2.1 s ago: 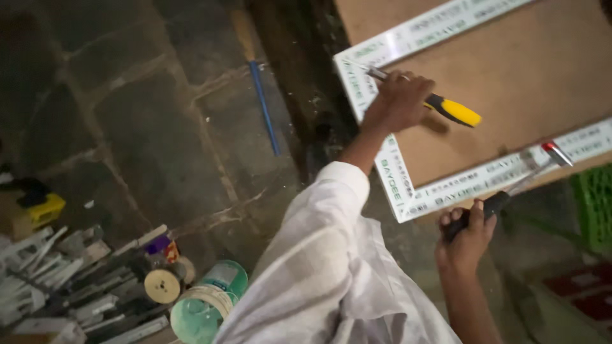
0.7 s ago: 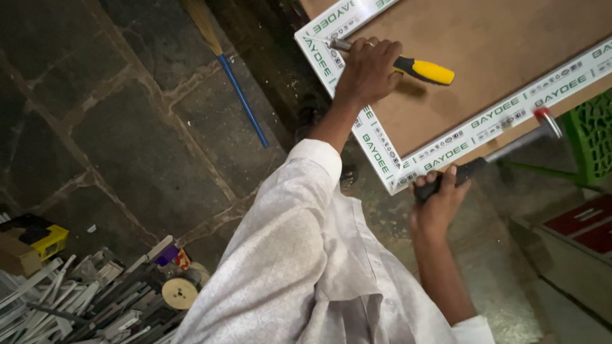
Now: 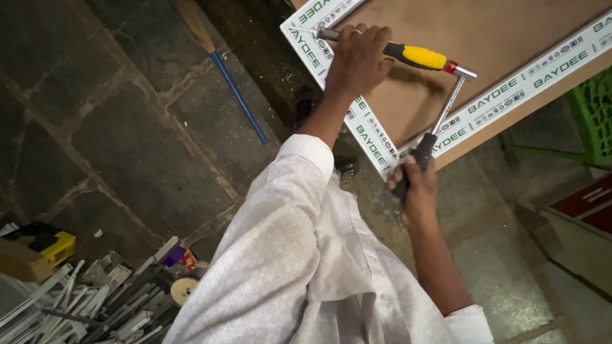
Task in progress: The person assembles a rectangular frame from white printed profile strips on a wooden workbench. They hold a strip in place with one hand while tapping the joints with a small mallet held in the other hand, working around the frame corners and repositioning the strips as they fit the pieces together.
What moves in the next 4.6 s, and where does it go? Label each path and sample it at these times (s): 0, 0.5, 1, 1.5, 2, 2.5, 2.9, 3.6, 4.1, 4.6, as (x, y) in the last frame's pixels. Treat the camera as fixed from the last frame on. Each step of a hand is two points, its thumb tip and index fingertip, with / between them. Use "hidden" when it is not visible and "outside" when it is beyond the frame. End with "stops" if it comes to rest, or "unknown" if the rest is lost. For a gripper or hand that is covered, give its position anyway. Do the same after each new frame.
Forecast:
small mallet with red tip and black grip: (433, 134) (438, 134) (436, 132) (459, 134) (474, 149) (470, 150) (479, 141) (436, 128) (446, 131) (468, 138)
left hand: (388, 61)/(387, 33) (388, 62)/(388, 35) (388, 62)/(388, 35) (386, 63)/(385, 38) (385, 64)/(385, 37) (383, 61)/(385, 36) (377, 58)/(383, 39) (376, 59)/(384, 39) (377, 63)/(384, 46) (376, 63)/(382, 40)
right hand: (409, 157)/(413, 155) (417, 157)/(420, 155) (419, 157)/(419, 156) (433, 156)/(432, 152) (444, 161)/(439, 162) (436, 161)/(434, 159) (442, 154)/(441, 154) (410, 154)/(414, 155) (420, 150)/(425, 153) (440, 156)/(435, 156)

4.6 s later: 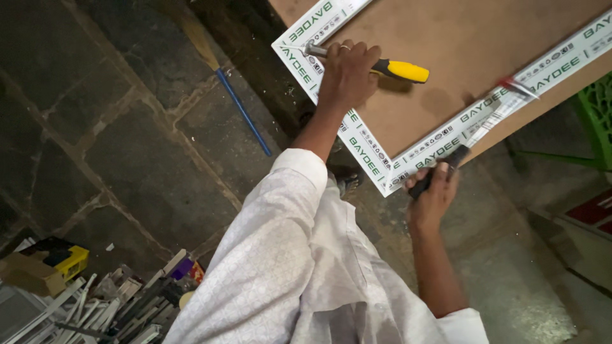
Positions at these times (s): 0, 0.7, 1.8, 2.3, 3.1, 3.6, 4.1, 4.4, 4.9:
small mallet with red tip and black grip: (467, 144) (426, 144) (435, 142) (418, 142) (417, 147) (419, 154) (447, 150) (438, 149) (431, 147)
right hand: (440, 164)/(435, 164) (412, 164)/(410, 166) (415, 165)/(412, 167) (407, 167)/(398, 175) (391, 175)/(396, 174) (398, 176)/(402, 176) (419, 170)/(420, 166) (409, 167)/(410, 168) (400, 165)/(403, 164)

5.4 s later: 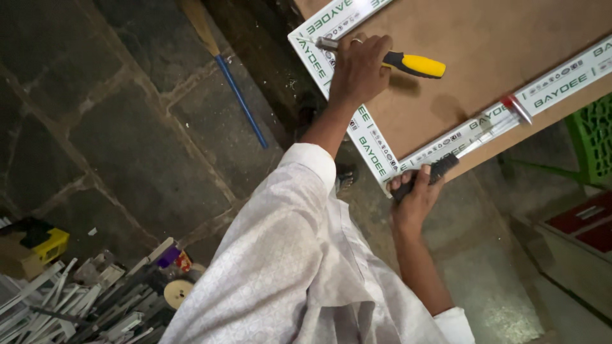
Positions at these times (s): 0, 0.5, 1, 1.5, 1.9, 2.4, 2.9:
small mallet with red tip and black grip: (457, 156) (432, 143) (462, 161) (424, 142) (429, 141) (455, 151) (432, 144)
right hand: (419, 166)/(420, 167) (408, 163)/(410, 165) (422, 164)/(422, 166) (408, 161)/(408, 162) (410, 162)/(412, 163) (422, 164)/(420, 167) (415, 161)/(415, 164)

